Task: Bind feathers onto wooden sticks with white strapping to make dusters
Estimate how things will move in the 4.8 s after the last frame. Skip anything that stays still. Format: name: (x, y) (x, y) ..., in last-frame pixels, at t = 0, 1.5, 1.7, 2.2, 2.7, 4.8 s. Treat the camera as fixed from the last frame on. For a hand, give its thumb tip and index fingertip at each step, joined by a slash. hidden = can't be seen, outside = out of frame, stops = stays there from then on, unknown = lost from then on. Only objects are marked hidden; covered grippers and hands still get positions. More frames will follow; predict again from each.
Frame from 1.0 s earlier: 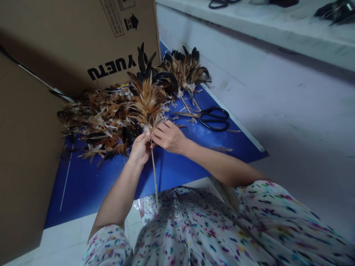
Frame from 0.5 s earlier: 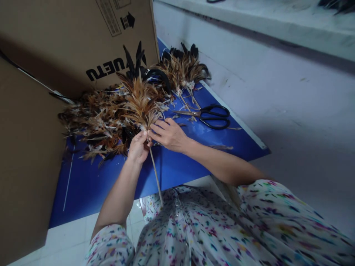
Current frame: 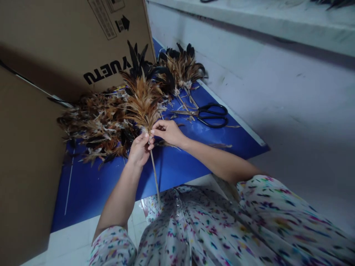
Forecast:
feather duster on wooden stick: (146, 109) (152, 100) (152, 96) (153, 97) (155, 99) (159, 109)
left hand: (152, 134)/(151, 134) (156, 134)/(155, 139) (157, 134)/(157, 139) stops
right hand: (152, 131)/(152, 131) (145, 127)/(143, 132) (148, 130)/(145, 134) (148, 132)/(149, 132) (150, 135)/(149, 133) (152, 133)/(158, 131)

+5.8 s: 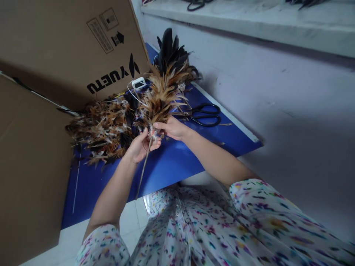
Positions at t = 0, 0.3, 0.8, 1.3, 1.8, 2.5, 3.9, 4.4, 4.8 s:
feather duster on wooden stick: (159, 103) (160, 104) (155, 108) (152, 111) (118, 113) (135, 116) (138, 116) (146, 113) (147, 111)
left hand: (148, 126)/(157, 134) (151, 128)/(161, 133) (154, 131)/(162, 135) (155, 134)/(156, 140) (129, 128)/(131, 134) (144, 134)/(143, 140) (148, 135)/(144, 141) (156, 138)/(152, 142) (146, 135)/(153, 137)
right hand: (153, 125)/(154, 129) (154, 128)/(154, 130) (152, 132)/(157, 135) (150, 133)/(154, 136) (168, 131)/(164, 130) (145, 136)/(142, 140) (146, 139)/(152, 140) (139, 130)/(142, 136) (140, 128)/(142, 135)

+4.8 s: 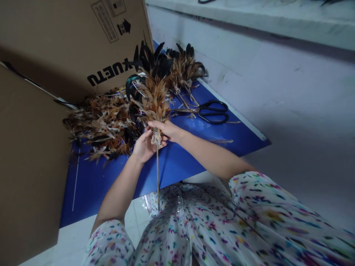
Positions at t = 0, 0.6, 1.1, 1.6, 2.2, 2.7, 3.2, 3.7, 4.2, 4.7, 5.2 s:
feather duster on wooden stick: (155, 105) (154, 107) (149, 106) (128, 112) (126, 114) (129, 115) (135, 116) (135, 115) (136, 114) stops
small feather tuft: hidden hidden hidden hidden hidden (162, 106) (147, 130) (145, 132) hidden hidden hidden
left hand: (153, 130)/(160, 133) (160, 134)/(163, 137) (155, 135)/(156, 139) (143, 130)/(142, 135) (142, 129)/(141, 136) (145, 129)/(141, 137) (149, 131)/(146, 137) (143, 132)/(149, 136) (149, 140)/(147, 137) (153, 135)/(147, 136) (153, 134)/(149, 138)
right hand: (147, 123)/(148, 131) (147, 127)/(144, 135) (142, 129)/(141, 136) (170, 94)/(167, 95) (168, 93)/(167, 93) (166, 102)/(166, 101) (146, 131)/(148, 131) (145, 135)/(146, 134) (144, 133)/(146, 133) (145, 133)/(147, 132) (142, 136)/(145, 136)

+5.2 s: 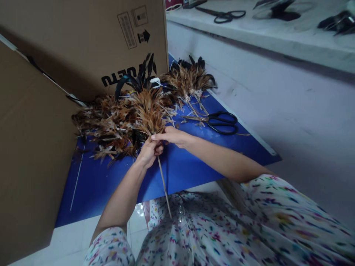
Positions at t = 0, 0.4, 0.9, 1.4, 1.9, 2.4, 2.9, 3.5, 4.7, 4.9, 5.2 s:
feather duster on wooden stick: (150, 116) (151, 116) (154, 116) (154, 117) (155, 117) (156, 114) (154, 115) (132, 112) (119, 114) (120, 113) (122, 114)
white strapping strip: (173, 124) (173, 124) (173, 124) (173, 124) (173, 124) (173, 124) (173, 124) (174, 125) (194, 113) (199, 124) (209, 130)
left hand: (163, 138)/(158, 141) (164, 139)/(158, 142) (165, 143)/(159, 142) (166, 143)/(158, 144) (167, 145)/(160, 144) (163, 141)/(157, 142) (164, 140)/(157, 143) (148, 132)/(145, 136) (134, 128)/(132, 133) (134, 129)/(132, 133) (136, 130)/(135, 134)
right hand: (151, 138)/(153, 139) (152, 139)/(153, 138) (153, 139)/(153, 136) (150, 136)/(151, 131) (150, 136)/(151, 133) (150, 134)/(152, 135) (149, 134)/(150, 134) (173, 120)/(168, 122) (169, 137)/(166, 138) (151, 149)/(150, 149) (149, 148)/(150, 148)

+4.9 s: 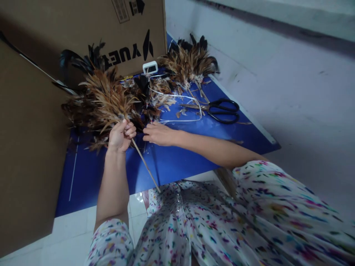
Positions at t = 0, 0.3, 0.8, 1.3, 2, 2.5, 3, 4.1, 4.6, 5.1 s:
feather duster on wooden stick: (112, 101) (115, 102) (128, 103) (134, 105) (147, 105) (141, 104) (150, 105) (151, 105) (156, 104) (158, 99)
white strapping strip: (199, 112) (208, 118) (209, 117) (210, 116) (211, 116) (211, 117) (213, 117) (211, 118) (215, 117) (221, 115)
left hand: (129, 118)/(127, 123) (132, 119)/(130, 124) (142, 122)/(137, 127) (148, 122)/(146, 128) (159, 126)/(156, 131) (155, 125)/(153, 127) (162, 126)/(156, 131) (161, 126)/(155, 131) (165, 126)/(157, 131) (154, 127)/(150, 126)
right hand: (148, 139)/(147, 140) (146, 138)/(147, 139) (159, 126)/(157, 127) (162, 127)/(160, 129) (160, 129)/(159, 129) (167, 125)/(166, 128) (160, 128)/(158, 130) (160, 127)/(159, 130) (163, 123)/(161, 126) (171, 127)/(169, 127)

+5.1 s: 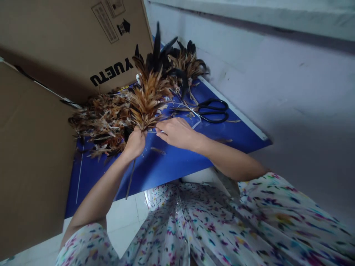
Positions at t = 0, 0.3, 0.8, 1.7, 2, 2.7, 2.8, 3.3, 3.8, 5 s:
feather duster on wooden stick: (147, 107) (152, 108) (124, 107) (102, 117) (126, 130) (142, 129) (143, 128) (156, 136) (147, 106) (139, 106)
white strapping strip: (199, 118) (153, 130) (141, 120) (112, 70) (109, 67) (71, 49) (73, 52) (124, 106) hidden (163, 145)
left hand: (146, 132)/(141, 132) (143, 137)/(142, 135) (109, 126)/(110, 129) (56, 131)/(62, 135) (83, 136)/(87, 138) (119, 136)/(123, 137) (123, 137)/(127, 138) (126, 142)/(129, 144) (133, 130)/(133, 131) (140, 126)/(133, 130)
right hand: (158, 132)/(158, 132) (160, 132)/(158, 133) (161, 115)/(159, 117) (122, 38)/(129, 38) (105, 47)/(104, 51) (47, 24)/(59, 49) (49, 27)/(55, 49) (135, 114)/(129, 104) unknown

